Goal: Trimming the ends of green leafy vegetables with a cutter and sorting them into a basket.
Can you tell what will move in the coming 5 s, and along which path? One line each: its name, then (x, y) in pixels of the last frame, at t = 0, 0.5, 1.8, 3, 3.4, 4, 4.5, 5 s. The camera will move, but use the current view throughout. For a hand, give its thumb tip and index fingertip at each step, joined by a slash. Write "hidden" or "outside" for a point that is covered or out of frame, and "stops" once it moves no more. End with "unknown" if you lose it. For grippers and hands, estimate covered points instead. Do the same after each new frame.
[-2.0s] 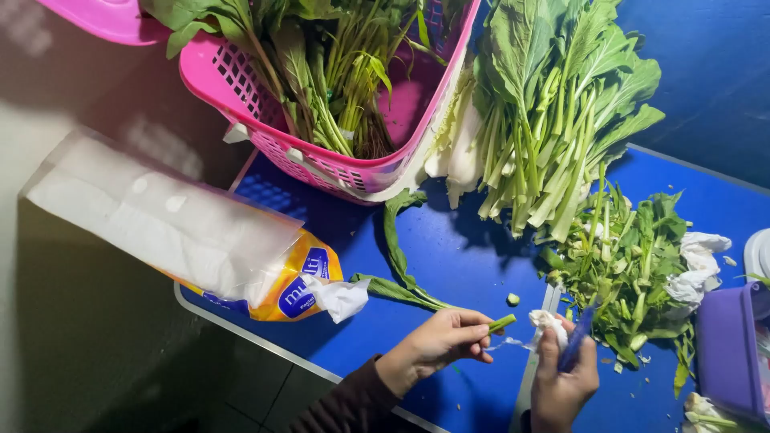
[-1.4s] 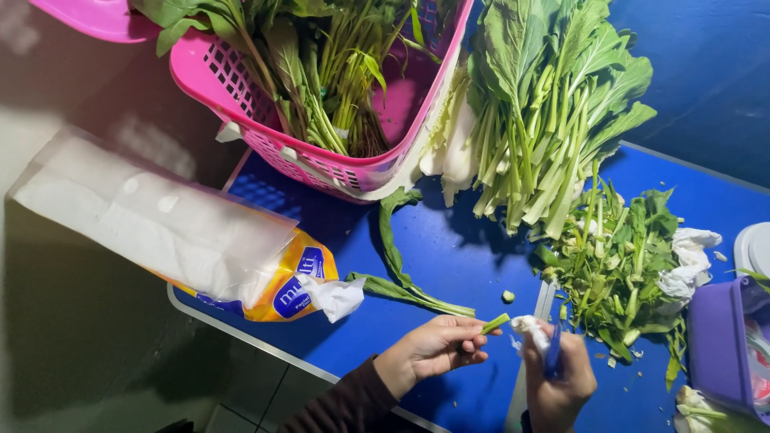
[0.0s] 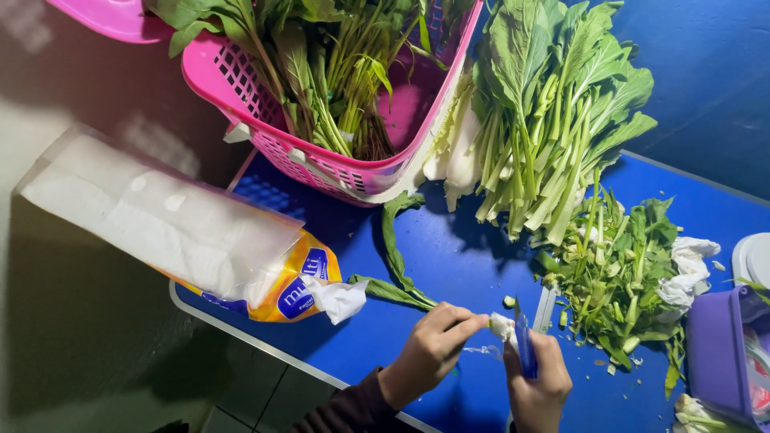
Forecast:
blue cutter knife: (525, 343) (539, 354) (519, 337) (480, 347) (505, 329) (522, 335) (555, 327) (524, 322)
crumpled white tissue: (503, 327) (513, 343) (506, 339) (488, 335) (490, 334) (494, 333) (519, 311) (500, 325)
short green leaf stalk: (487, 321) (518, 184) hidden hidden hidden hidden hidden hidden
narrow green leaf with stalk: (391, 291) (391, 291) (395, 287) (423, 376) (418, 377) (430, 386) (429, 386) (423, 380)
left hand: (467, 327)/(484, 317) (495, 208)/(518, 211) (442, 309)/(441, 310) (479, 357)/(489, 345) (476, 356)/(494, 339) (485, 359)/(497, 344) (477, 359)/(495, 329) (472, 358)/(490, 329)
right hand: (509, 342)/(518, 334) (517, 355)/(523, 343) (510, 352)/(523, 345) (483, 351)/(485, 336) (503, 339)/(511, 324) (502, 338)/(509, 336) (533, 318)/(537, 322) (510, 322)/(520, 323)

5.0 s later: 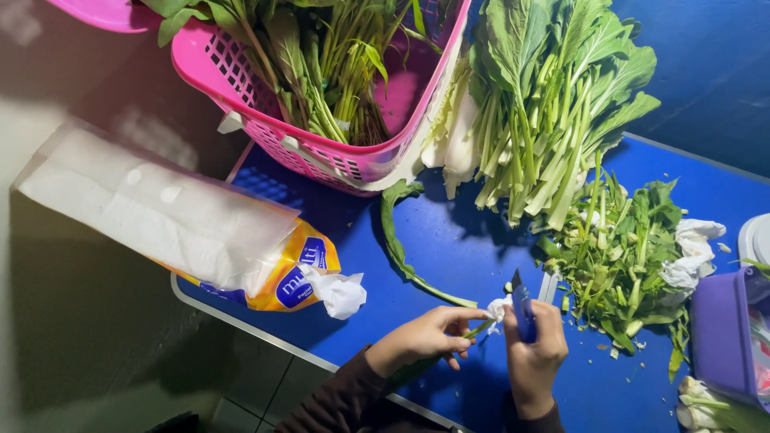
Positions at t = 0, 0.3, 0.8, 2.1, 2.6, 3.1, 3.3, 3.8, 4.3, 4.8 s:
blue cutter knife: (523, 308) (537, 330) (540, 298) (534, 332) (504, 332) (601, 328) (579, 319) (582, 307) (565, 343) (552, 347)
crumpled white tissue: (499, 312) (505, 318) (517, 301) (514, 339) (545, 338) (529, 339) (524, 330) (527, 300) (505, 347) (505, 347)
narrow green leaf with stalk: (421, 367) (426, 371) (426, 366) (550, 247) (531, 334) (469, 358) (475, 366) (467, 374) (538, 265) (544, 160)
left hand: (471, 345)/(490, 316) (474, 348)/(496, 306) (480, 345)/(501, 314) (502, 278)/(504, 280) (492, 275)/(487, 255) (500, 305)/(511, 282) (512, 324)/(523, 305) (508, 335)/(523, 321) (492, 249)/(529, 253) (502, 189)/(554, 164)
right hand: (510, 308)/(520, 309) (515, 326)/(524, 324) (527, 299)/(533, 303) (520, 349)/(540, 321) (500, 343)/(514, 328) (554, 336)/(559, 336) (533, 326)/(538, 327) (554, 297)/(558, 301) (544, 350)/(546, 330) (532, 354)/(531, 341)

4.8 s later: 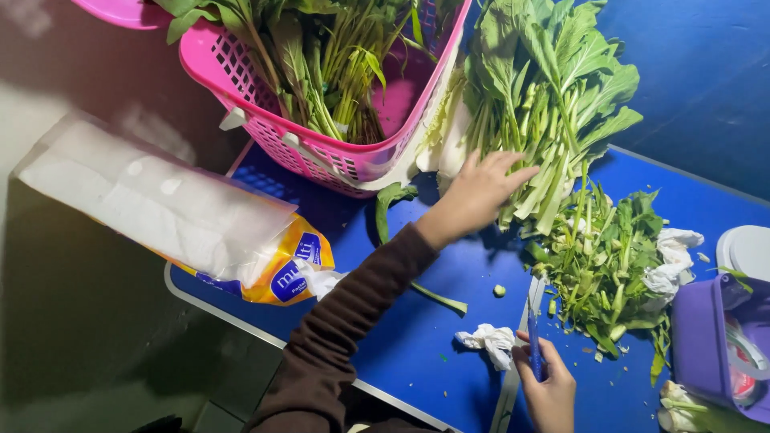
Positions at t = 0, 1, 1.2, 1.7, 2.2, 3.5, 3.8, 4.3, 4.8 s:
blue cutter knife: (534, 342) (506, 312) (502, 313) (539, 316) (508, 311) (475, 270) (417, 291) (494, 275) (502, 312)
crumpled white tissue: (491, 344) (487, 316) (484, 317) (515, 314) (485, 308) (472, 315) stops
broad green leaf with long stalk: (383, 216) (382, 236) (378, 237) (376, 244) (376, 251) (396, 269) (394, 263) (450, 250) (482, 284)
left hand: (490, 190)/(539, 166) (456, 308)/(461, 311) (469, 321)/(472, 308) (463, 304)/(466, 308) (467, 316)/(472, 320) (469, 362)/(465, 370) (476, 380)/(479, 374) (400, 271)/(385, 243) (469, 283)/(458, 286)
right hand: (516, 348)/(515, 336) (483, 318)/(499, 306) (483, 318)/(486, 316) (515, 320)/(536, 317) (491, 314)/(502, 322) (462, 283)/(457, 288) (404, 306)/(432, 304) (470, 291)/(472, 290) (471, 321)/(482, 318)

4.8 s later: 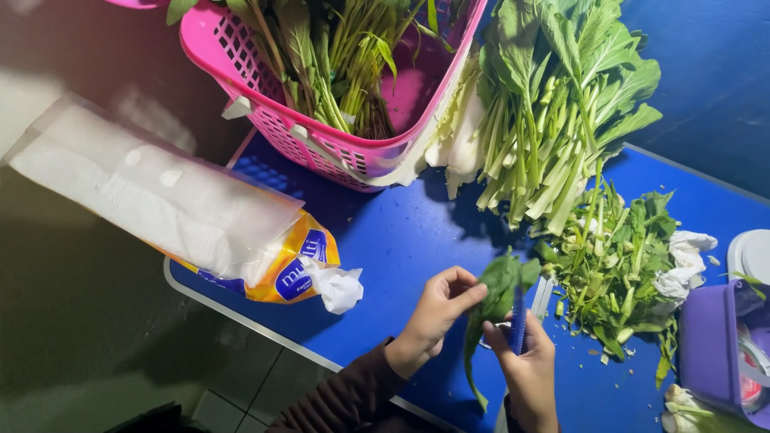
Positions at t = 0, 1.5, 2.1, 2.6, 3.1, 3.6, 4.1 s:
blue cutter knife: (519, 318) (583, 330) (577, 334) (544, 349) (532, 345) (544, 321) (626, 313)
broad green leaf with long stalk: (499, 289) (499, 303) (470, 319) (466, 330) (468, 330) (482, 325) (462, 318)
left hand: (485, 288)/(474, 290) (470, 308)/(471, 281) (457, 318)/(467, 276) (451, 325)/(472, 287) (452, 334)/(473, 290) (453, 328)/(483, 308) (442, 311)/(468, 288)
right hand: (486, 326)/(497, 324) (539, 328)/(548, 315) (575, 346)/(553, 296) (567, 337)/(513, 312) (549, 339)/(534, 394) (548, 332)/(549, 297) (626, 319)/(643, 284)

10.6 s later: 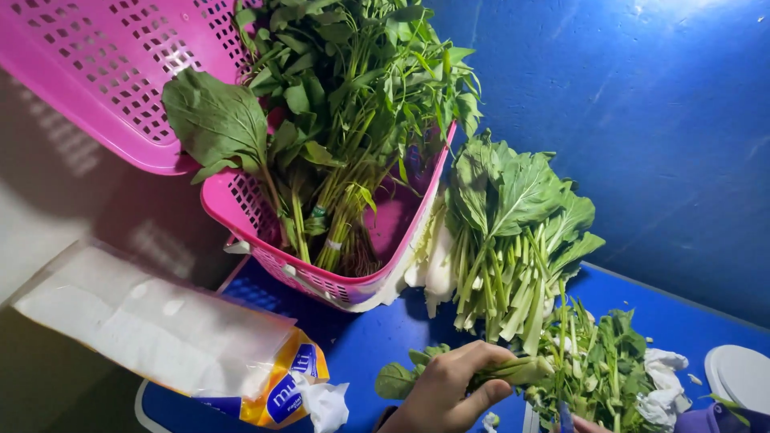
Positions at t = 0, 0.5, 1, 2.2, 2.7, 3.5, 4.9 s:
blue cutter knife: hidden hidden (551, 408) (541, 389) (540, 384) (590, 406) (596, 397)
small bunch of mustard greens: (463, 370) (443, 347) (458, 338) (461, 334) (458, 334) (506, 363) (492, 360)
left hand: (510, 380)/(516, 361) (483, 355)/(506, 335) (503, 345)/(515, 322) (515, 344)/(514, 329) (515, 343)/(513, 329) (568, 367)/(566, 364) (553, 355)/(545, 359)

